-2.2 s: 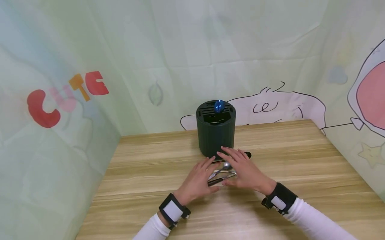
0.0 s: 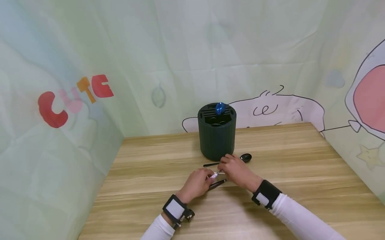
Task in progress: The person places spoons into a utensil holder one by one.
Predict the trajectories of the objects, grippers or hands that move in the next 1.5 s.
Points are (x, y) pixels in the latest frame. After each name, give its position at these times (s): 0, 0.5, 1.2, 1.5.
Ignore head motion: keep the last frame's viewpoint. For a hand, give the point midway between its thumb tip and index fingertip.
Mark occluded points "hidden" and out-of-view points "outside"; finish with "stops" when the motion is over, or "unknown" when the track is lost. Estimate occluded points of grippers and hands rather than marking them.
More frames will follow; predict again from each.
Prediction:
spoon with white patterned handle: (217, 174) (219, 161) stops
left hand: (207, 177) (209, 169) (213, 170) (213, 166)
right hand: (213, 169) (224, 147) (215, 156) (214, 154)

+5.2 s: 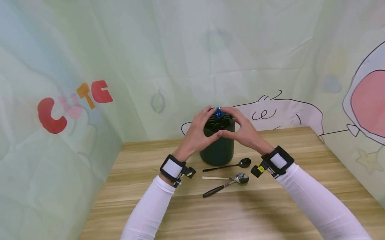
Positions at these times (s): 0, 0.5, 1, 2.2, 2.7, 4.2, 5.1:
spoon with dark brown handle: (224, 186) (224, 186) (224, 186) (224, 191) (225, 194) (221, 165) (219, 162)

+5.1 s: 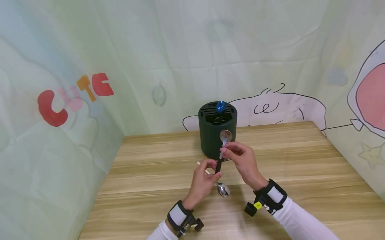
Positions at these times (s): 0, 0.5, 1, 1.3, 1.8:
spoon with dark brown handle: (221, 157) (221, 155) (221, 137) (222, 127) (217, 111)
left hand: (212, 168) (213, 158) (215, 142) (215, 132) (211, 116)
right hand: (216, 148) (215, 146) (215, 130) (216, 120) (212, 105)

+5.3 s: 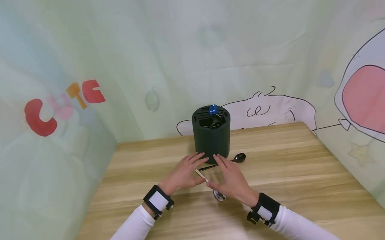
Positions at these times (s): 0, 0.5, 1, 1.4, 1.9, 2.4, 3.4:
spoon with cream handle: (208, 181) (209, 184) (209, 187) (210, 187) (214, 174) (214, 168) (218, 167)

